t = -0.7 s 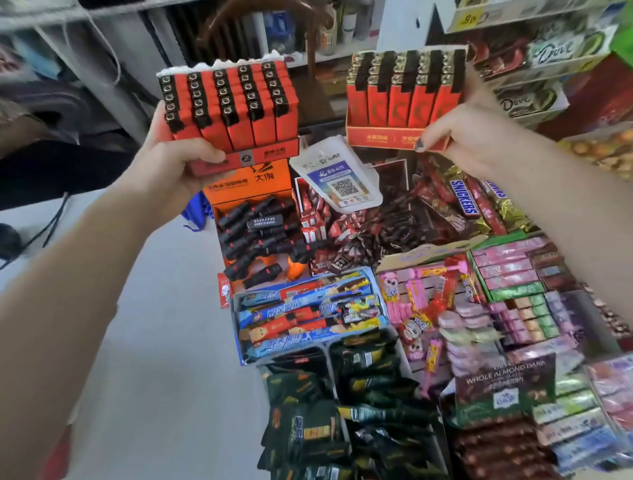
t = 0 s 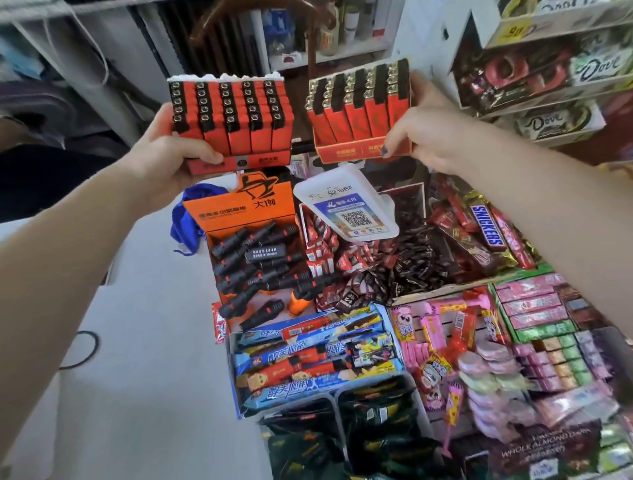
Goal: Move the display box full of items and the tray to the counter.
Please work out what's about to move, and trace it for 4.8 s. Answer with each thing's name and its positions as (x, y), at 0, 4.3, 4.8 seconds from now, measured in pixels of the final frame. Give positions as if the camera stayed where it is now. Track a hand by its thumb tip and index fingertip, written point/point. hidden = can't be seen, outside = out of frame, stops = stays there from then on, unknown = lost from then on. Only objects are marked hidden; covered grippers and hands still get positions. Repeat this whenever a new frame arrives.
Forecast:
red lighters in white-edged tray: (230, 123) (277, 144) (276, 143)
orange display box of red lighters: (360, 112) (369, 144) (369, 144)
left hand: (214, 170)/(210, 118) (263, 180)/(243, 139) (264, 179)/(237, 139)

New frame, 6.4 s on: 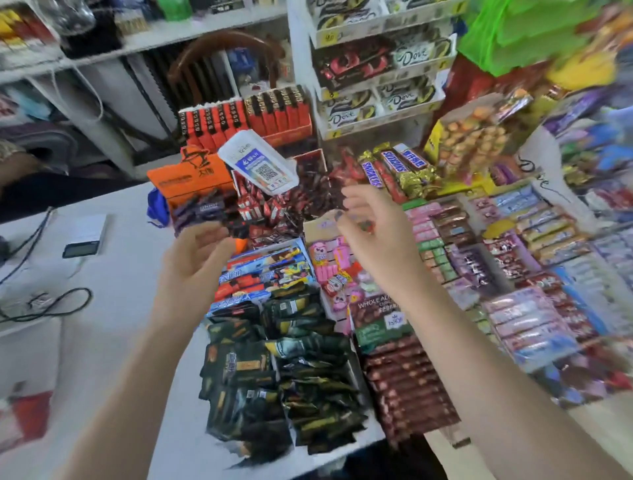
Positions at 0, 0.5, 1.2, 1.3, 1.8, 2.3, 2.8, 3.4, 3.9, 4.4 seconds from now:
left hand: (228, 241)/(224, 229) (271, 365)/(273, 353) outside outside outside outside outside outside outside outside
right hand: (338, 215)/(339, 194) (442, 413)/(448, 392) outside outside outside outside outside outside outside outside

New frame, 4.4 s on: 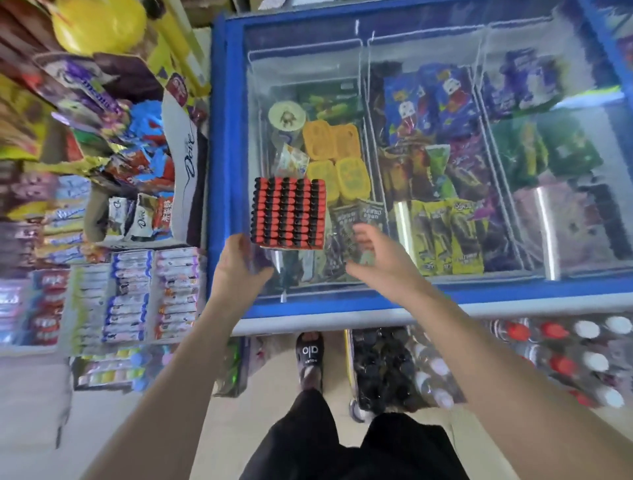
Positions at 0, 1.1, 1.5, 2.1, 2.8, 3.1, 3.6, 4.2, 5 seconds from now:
full tray of red-and-black lighters: (289, 213) (293, 212) (294, 216) (233, 323) outside outside outside outside outside
left hand: (271, 268)/(251, 242) (287, 244)/(268, 181) (282, 255)/(266, 185) (245, 378)/(191, 302) outside outside outside outside outside
right hand: (343, 267)/(352, 226) (307, 243)/(323, 183) (304, 252)/(317, 181) (285, 363)/(252, 257) outside outside outside outside outside

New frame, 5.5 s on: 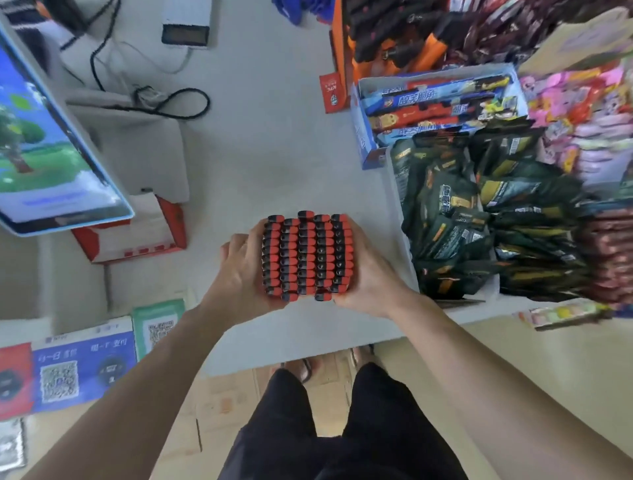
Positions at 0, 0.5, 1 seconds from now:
full tray of red-and-black lighters: (307, 256) (326, 237) (349, 226)
left hand: (296, 296)/(276, 223) (319, 276)/(294, 207) (350, 260)/(315, 197)
right hand: (317, 294)/(324, 221) (344, 270)/(371, 245) (357, 273)/(369, 254)

